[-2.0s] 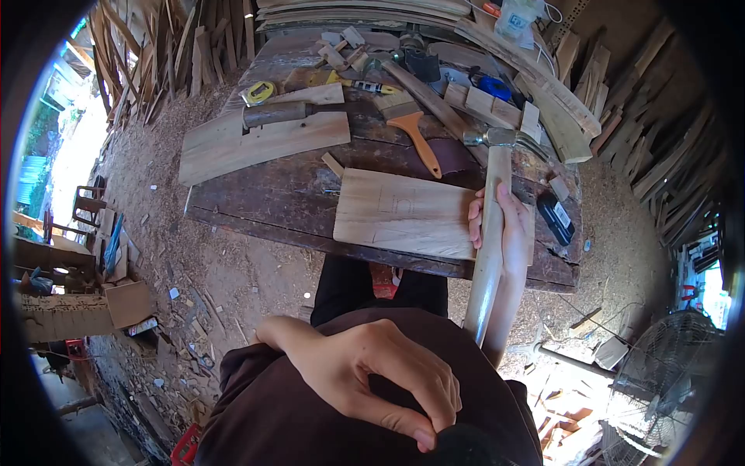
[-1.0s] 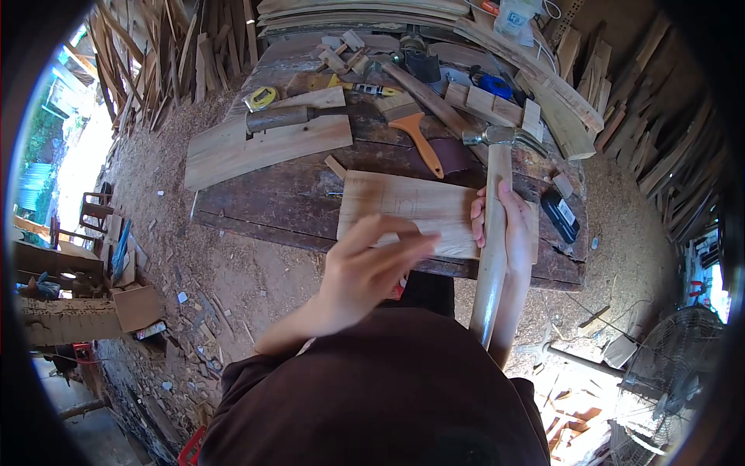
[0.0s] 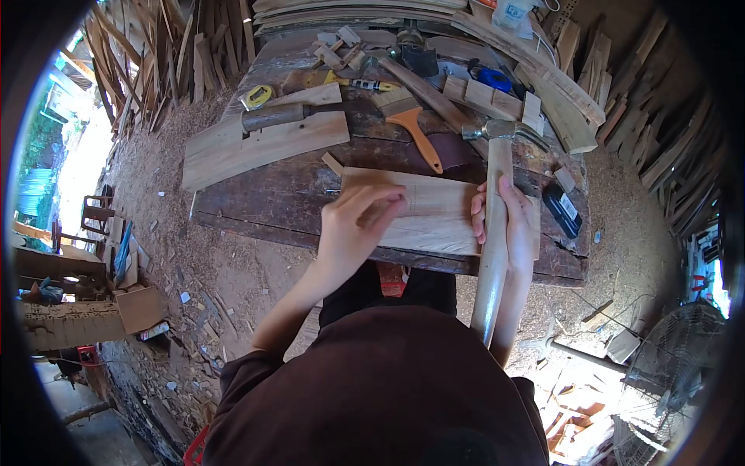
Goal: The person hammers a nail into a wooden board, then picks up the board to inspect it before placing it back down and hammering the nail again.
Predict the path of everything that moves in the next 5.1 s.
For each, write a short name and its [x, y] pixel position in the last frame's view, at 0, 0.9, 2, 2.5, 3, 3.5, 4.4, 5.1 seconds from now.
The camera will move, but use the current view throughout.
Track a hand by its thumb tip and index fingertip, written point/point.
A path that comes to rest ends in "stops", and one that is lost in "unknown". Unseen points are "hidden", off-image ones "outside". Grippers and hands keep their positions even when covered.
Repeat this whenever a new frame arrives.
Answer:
claw hammer with wooden handle: [497, 212] hidden [497, 213] [497, 213] [495, 215] [492, 218] [468, 242] [470, 244]
small metal nail: [405, 200] [405, 195] [416, 198] stops
left hand: [398, 206]/[397, 196] [398, 196]/[398, 186] [412, 200]/[411, 188] [413, 200]/[412, 188] [412, 199]/[411, 193] [416, 204]/[415, 196] [416, 204]/[399, 173] [415, 205]/[399, 178]

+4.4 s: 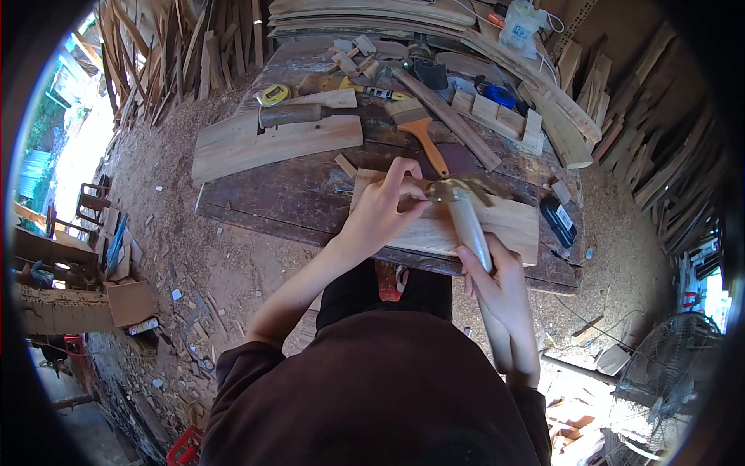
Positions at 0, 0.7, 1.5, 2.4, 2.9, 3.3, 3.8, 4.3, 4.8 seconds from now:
claw hammer with wooden handle: [475, 242] [477, 244] [478, 240] [500, 216] stops
left hand: [427, 206]/[413, 175] [425, 207]/[413, 180] [422, 202]/[413, 177] [424, 205]/[426, 199] [425, 205]/[425, 196] [425, 205]/[423, 197] [424, 200]/[422, 191] stops
right hand: [465, 250]/[465, 251] [467, 252]/[471, 255] [466, 249]/[467, 248] [510, 179]/[486, 188] stops

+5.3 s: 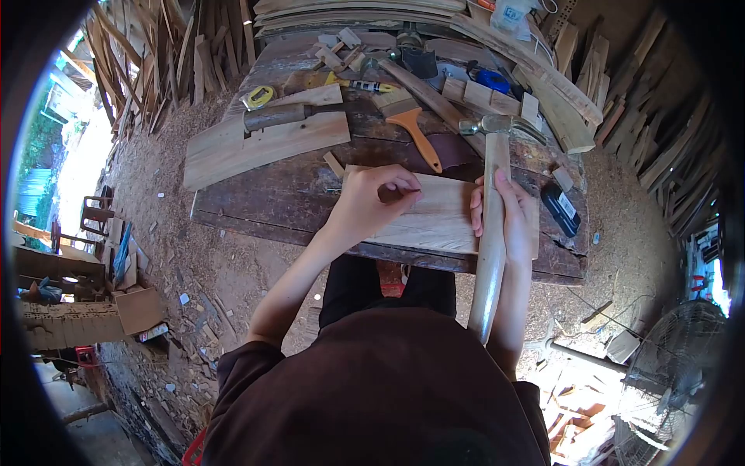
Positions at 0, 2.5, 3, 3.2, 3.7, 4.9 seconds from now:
claw hammer with wooden handle: hidden hidden [478, 235] [475, 236] [470, 239] [501, 214]
left hand: [417, 196]/[415, 187] [415, 197]/[412, 189] [416, 200]/[408, 168] [417, 201]/[409, 169] [416, 200]/[408, 170] [416, 201]/[413, 196]

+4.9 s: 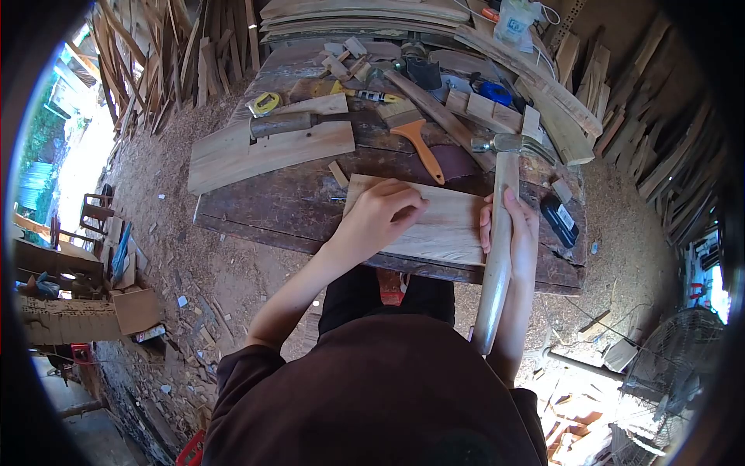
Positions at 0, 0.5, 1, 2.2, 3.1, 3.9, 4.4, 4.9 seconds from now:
small metal nail: [425, 205] [423, 206] [405, 194] [424, 202] stops
left hand: [419, 212]/[417, 207] [420, 209]/[417, 202] [401, 195]/[400, 187] [420, 205]/[420, 197] [420, 206]/[420, 199] [420, 208]/[420, 200] [420, 208]/[420, 201] [419, 208]/[414, 203]

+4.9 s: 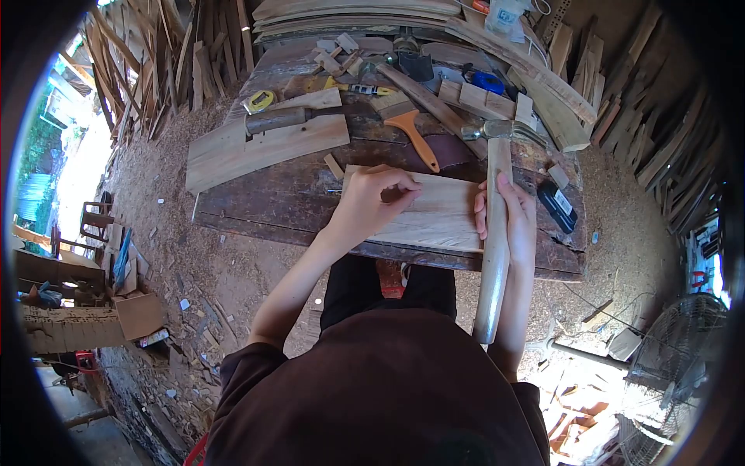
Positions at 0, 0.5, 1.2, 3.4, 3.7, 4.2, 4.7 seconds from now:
claw hammer with wooden handle: [497, 212] [486, 228] [475, 231] hidden [495, 231] [470, 233] [472, 232]
left hand: [414, 196]/[409, 190] [419, 198]/[411, 173] [417, 197]/[408, 169] [413, 194]/[414, 187] [415, 195]/[415, 188] [420, 196]/[409, 161] [420, 197]/[411, 165]
right hand: [504, 174]/[483, 188] [471, 234]/[471, 230] [464, 244]/[467, 251] unknown

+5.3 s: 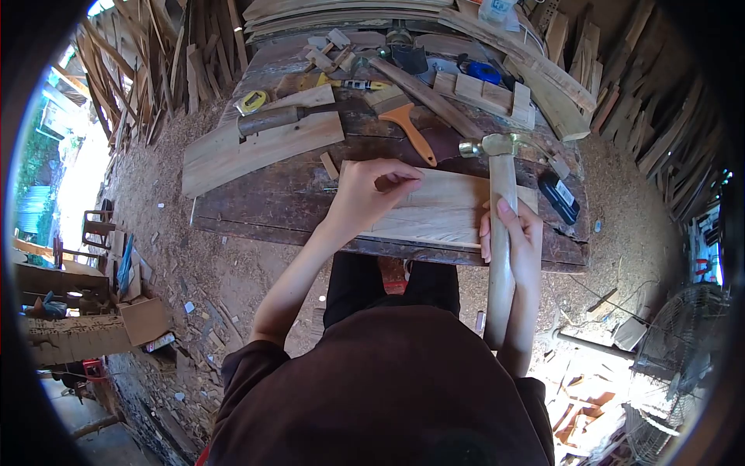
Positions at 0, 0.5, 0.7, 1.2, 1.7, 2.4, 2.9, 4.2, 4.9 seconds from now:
claw hammer with wooden handle: [502, 224] [503, 223] [503, 223] [503, 223] [496, 226] [480, 227] [499, 221] [500, 221] [492, 228]
left hand: [416, 186]/[418, 176] [415, 188]/[416, 178] [415, 188]/[416, 179] [413, 187]/[416, 179] [418, 190]/[417, 171] [419, 190]/[411, 155] [414, 180]/[414, 171] [415, 187]/[416, 181] [422, 194]/[418, 170]
right hand: [500, 201]/[486, 209] [505, 201]/[488, 208] [505, 201]/[487, 208] [504, 200]/[487, 209] [487, 223]/[481, 228] [467, 240]/[471, 243] [490, 209]/[483, 217] [501, 199]/[483, 208] [479, 236]/[479, 234]

